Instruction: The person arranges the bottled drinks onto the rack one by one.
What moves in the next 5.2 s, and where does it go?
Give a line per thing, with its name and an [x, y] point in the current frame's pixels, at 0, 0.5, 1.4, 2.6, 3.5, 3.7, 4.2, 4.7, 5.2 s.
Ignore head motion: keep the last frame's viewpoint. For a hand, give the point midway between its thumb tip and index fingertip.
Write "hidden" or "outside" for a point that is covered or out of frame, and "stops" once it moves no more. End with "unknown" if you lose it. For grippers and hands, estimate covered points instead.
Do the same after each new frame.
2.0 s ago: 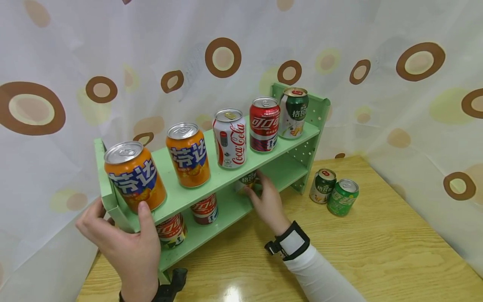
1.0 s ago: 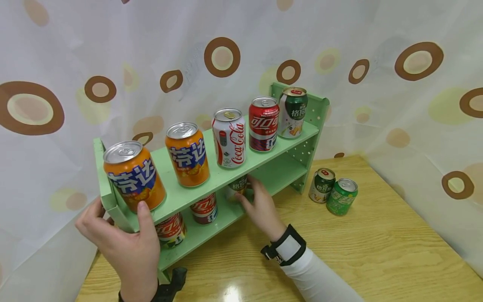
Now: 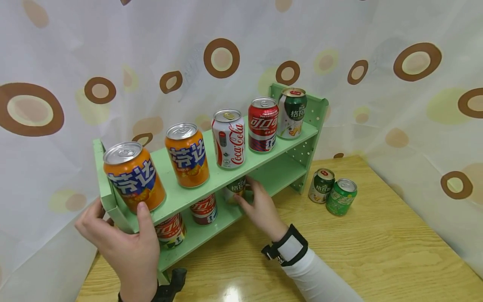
green Sprite can: [341, 197] [341, 197] [341, 197] [340, 198] [341, 197] [341, 197] [342, 199] [347, 192] [343, 185]
right hand: [246, 184] [267, 176] [330, 168] [343, 184] [345, 188] [345, 188] [345, 188] [350, 180] [345, 173]

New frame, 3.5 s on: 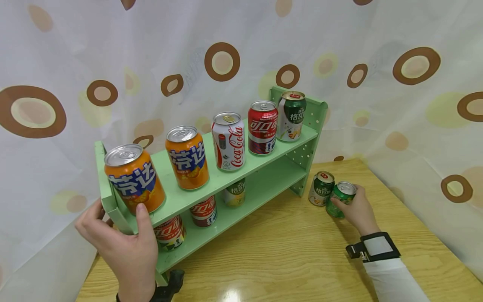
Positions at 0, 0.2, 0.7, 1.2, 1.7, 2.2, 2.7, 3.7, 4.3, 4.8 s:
green Sprite can: [340, 200] [340, 200] [342, 202] [346, 195] [341, 187] [326, 180] [307, 174] [279, 176] [276, 176] [274, 174]
right hand: [345, 190] [345, 191] [345, 191] [349, 182] [344, 175] [330, 168] [310, 162] [282, 163] [279, 164] [277, 161]

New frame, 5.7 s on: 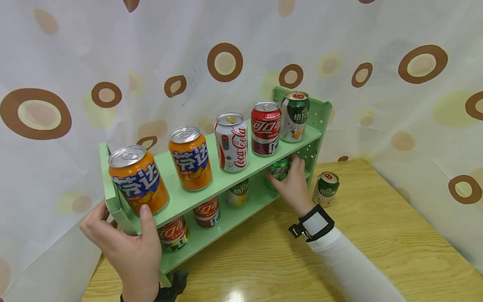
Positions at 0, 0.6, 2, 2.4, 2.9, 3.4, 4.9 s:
green Sprite can: [277, 174] [277, 173] [270, 175] [266, 176] stops

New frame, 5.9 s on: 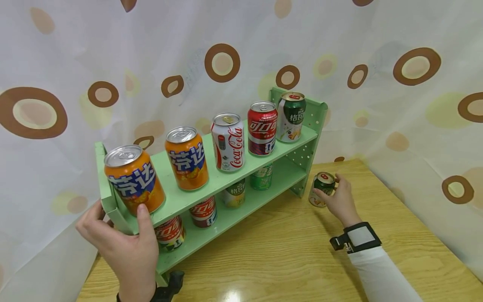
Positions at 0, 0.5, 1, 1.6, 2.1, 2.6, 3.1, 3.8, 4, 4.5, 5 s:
green and white kvass can with orange fruit print: [321, 190] [322, 190] [322, 189] [322, 189] [323, 191] [324, 185] [321, 180] [313, 174] [312, 172] [309, 170] [303, 169]
right hand: [329, 180] [327, 182] [325, 183] [327, 183] [328, 183] [329, 178] [325, 173] [317, 166] [317, 165] [313, 162] [308, 161]

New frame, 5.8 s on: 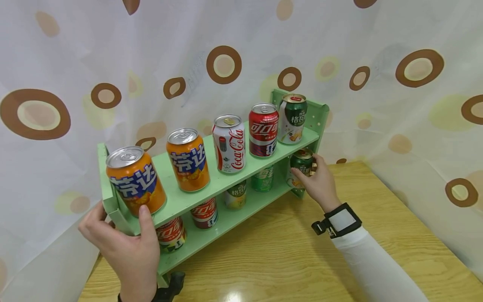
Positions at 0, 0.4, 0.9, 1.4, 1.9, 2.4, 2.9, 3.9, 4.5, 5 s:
green and white kvass can with orange fruit print: [300, 169] [297, 169] [294, 166] [293, 166] [292, 166] [291, 166] stops
left hand: [136, 200] [137, 200] [137, 200] [137, 200] [136, 200] [136, 200] [137, 200] [137, 200] [134, 201] [132, 211]
right hand: [305, 160] [302, 159] [299, 156] [298, 156] [299, 159] [297, 160] [294, 160] [294, 156] [301, 172] [301, 185]

